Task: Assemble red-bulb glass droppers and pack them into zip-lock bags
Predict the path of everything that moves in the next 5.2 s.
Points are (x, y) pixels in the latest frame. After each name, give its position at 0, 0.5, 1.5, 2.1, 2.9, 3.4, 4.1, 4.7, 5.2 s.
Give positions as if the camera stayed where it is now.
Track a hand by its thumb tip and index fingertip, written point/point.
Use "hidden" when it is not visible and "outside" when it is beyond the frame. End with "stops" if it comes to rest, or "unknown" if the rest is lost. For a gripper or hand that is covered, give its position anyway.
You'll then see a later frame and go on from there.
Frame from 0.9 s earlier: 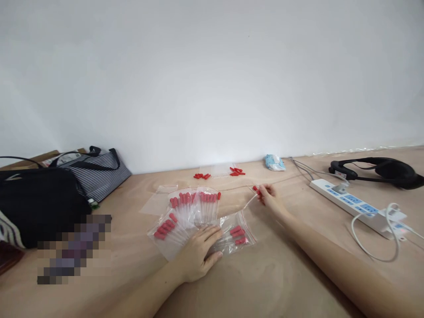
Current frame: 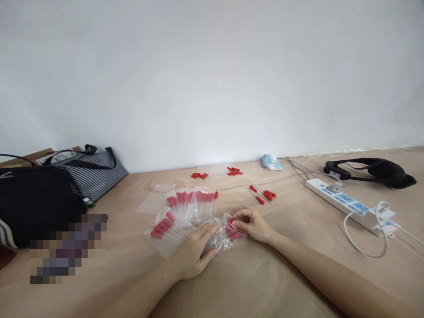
clear zip-lock bag of droppers: (224, 232) (224, 231) (225, 231) (226, 231) (224, 232) (225, 232) (201, 209) stops
clear zip-lock bag: (154, 200) (154, 200) (154, 200) (154, 200) (154, 200) (154, 200) (154, 200) (187, 213) (222, 227)
red-bulb glass dropper: (215, 201) (215, 201) (222, 197) (250, 209) (228, 222) hidden hidden hidden hidden
left hand: (215, 251)/(222, 226) (216, 250)/(222, 225) (215, 251)/(223, 234) (215, 251)/(222, 237) (215, 251)/(223, 229) (223, 240)/(226, 219) (193, 197)/(183, 185) unknown
right hand: (233, 223)/(233, 220) (238, 221)/(237, 221) (225, 185)/(226, 190) (257, 200)/(258, 201) (235, 226)/(240, 227) (240, 225)/(238, 226) (244, 209)/(245, 209) (244, 212)/(243, 213) (259, 197)/(260, 198)

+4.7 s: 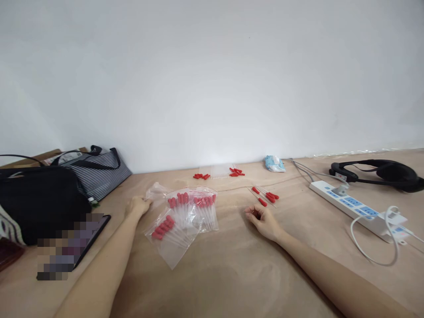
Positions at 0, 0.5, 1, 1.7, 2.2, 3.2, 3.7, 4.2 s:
clear zip-lock bag: (188, 214) (222, 229) (224, 234) (227, 233) (229, 233) (228, 227) (232, 225) (235, 228)
red-bulb glass dropper: (258, 199) (258, 199) (259, 198) (261, 214) (251, 228) (241, 231) (240, 233) (241, 234)
right hand: (246, 214)/(245, 215) (262, 199)/(263, 199) (262, 199)/(264, 197) (270, 213)/(268, 215) (256, 227)/(254, 229) (241, 238)/(245, 228) (248, 216)/(248, 224) (245, 215)/(243, 209)

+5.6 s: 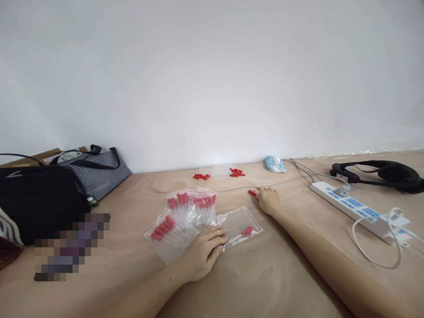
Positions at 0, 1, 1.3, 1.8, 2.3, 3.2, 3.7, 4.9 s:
red-bulb glass dropper: (256, 194) (248, 217) (241, 230) (240, 231) (240, 231) hidden hidden hidden
red-bulb glass dropper: (274, 197) (274, 197) (274, 197) (273, 204) (272, 211) (238, 226) (237, 228) hidden
red-bulb glass dropper: (268, 197) (268, 197) (268, 197) (268, 197) (268, 197) (268, 197) (267, 195) (234, 225)
left hand: (222, 248)/(231, 241) (222, 250)/(231, 230) (223, 250)/(232, 235) (222, 248)/(232, 235) (221, 248)/(232, 237) (221, 248)/(233, 239) (221, 248)/(233, 239) (221, 248)/(230, 231)
right hand: (258, 195)/(256, 190) (253, 212)/(254, 213) (253, 214)/(252, 224) (269, 197)/(271, 199) (284, 208)/(283, 213) (247, 216)/(246, 220) (269, 196)/(270, 198) (242, 213)/(244, 216)

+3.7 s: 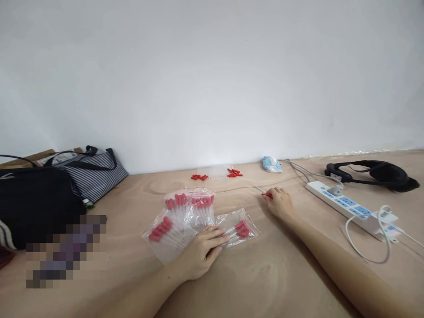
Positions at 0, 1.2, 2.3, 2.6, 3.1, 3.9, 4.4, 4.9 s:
clear zip-lock bag: (236, 227) (233, 227) (235, 227) (235, 228) (237, 230) (242, 214) (232, 207) (232, 207)
red-bulb glass dropper: (264, 194) (231, 224) (232, 223) hidden hidden hidden hidden hidden
red-bulb glass dropper: (267, 195) (267, 195) (254, 207) (239, 214) (237, 220) hidden hidden hidden
left hand: (219, 248)/(231, 238) (219, 248)/(228, 230) (219, 248)/(231, 238) (221, 249)/(233, 238) (220, 248)/(235, 242) (239, 230)/(240, 228) (224, 222)/(230, 221) (225, 219)/(230, 220)
right hand: (266, 196)/(266, 197) (239, 213)/(241, 216) (261, 205)/(258, 208) (247, 211)/(243, 209) (246, 219)/(236, 209) (251, 221)/(252, 220) (244, 212)/(243, 215) (247, 215)/(243, 214)

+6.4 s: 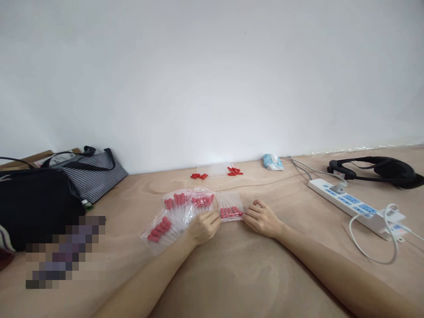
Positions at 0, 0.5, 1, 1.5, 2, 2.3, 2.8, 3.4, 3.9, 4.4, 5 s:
clear zip-lock bag of droppers: (199, 206) (199, 206) (199, 206) (199, 206) (199, 206) (200, 211) (228, 187) (230, 205) (228, 203) (228, 201) (232, 203)
clear zip-lock bag: (230, 207) (231, 206) (227, 206) (233, 206) (252, 203) (261, 200) stops
left hand: (219, 221)/(219, 225) (234, 218)/(236, 221) (234, 219)/(232, 221) (230, 214)/(224, 218) (198, 194)/(195, 192) (193, 192)/(190, 193) (218, 180)/(218, 182) (221, 218)/(221, 221) (230, 216)/(230, 217) (234, 213)/(233, 217) (225, 211)/(221, 215)
right hand: (245, 217)/(245, 221) (242, 216)/(243, 220) (242, 217)/(240, 220) (251, 212)/(248, 215) (270, 200)/(269, 203) (286, 200)/(276, 199) (236, 189)/(236, 178) (244, 214)/(244, 216) (240, 212)/(242, 216) (239, 212)/(238, 215) (246, 208)/(245, 212)

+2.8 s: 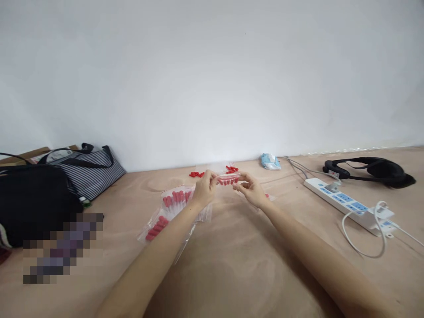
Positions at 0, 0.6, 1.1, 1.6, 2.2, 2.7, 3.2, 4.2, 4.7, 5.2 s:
clear zip-lock bag of droppers: (227, 184) (228, 202) (226, 200) (226, 198) (230, 200) (248, 190) stops
clear zip-lock bag of droppers: hidden (204, 200) (204, 200) (204, 200) (204, 200) (204, 200) (208, 189) (218, 198) stops
left hand: (217, 178)/(217, 180) (220, 215)/(220, 218) (228, 213)/(228, 214) (232, 210)/(230, 214) (223, 208)/(219, 212) (199, 188)/(192, 187) (204, 175)/(204, 174) (207, 210)/(206, 215) (223, 208)/(222, 211) (214, 208)/(211, 213)
right hand: (234, 186)/(235, 176) (242, 211)/(241, 213) (238, 209)/(239, 213) (237, 209)/(236, 212) (244, 205)/(243, 209) (259, 198)/(261, 201) (235, 195)/(234, 188) (232, 206)/(235, 212) (228, 207)/(229, 210) (232, 205)/(231, 209)

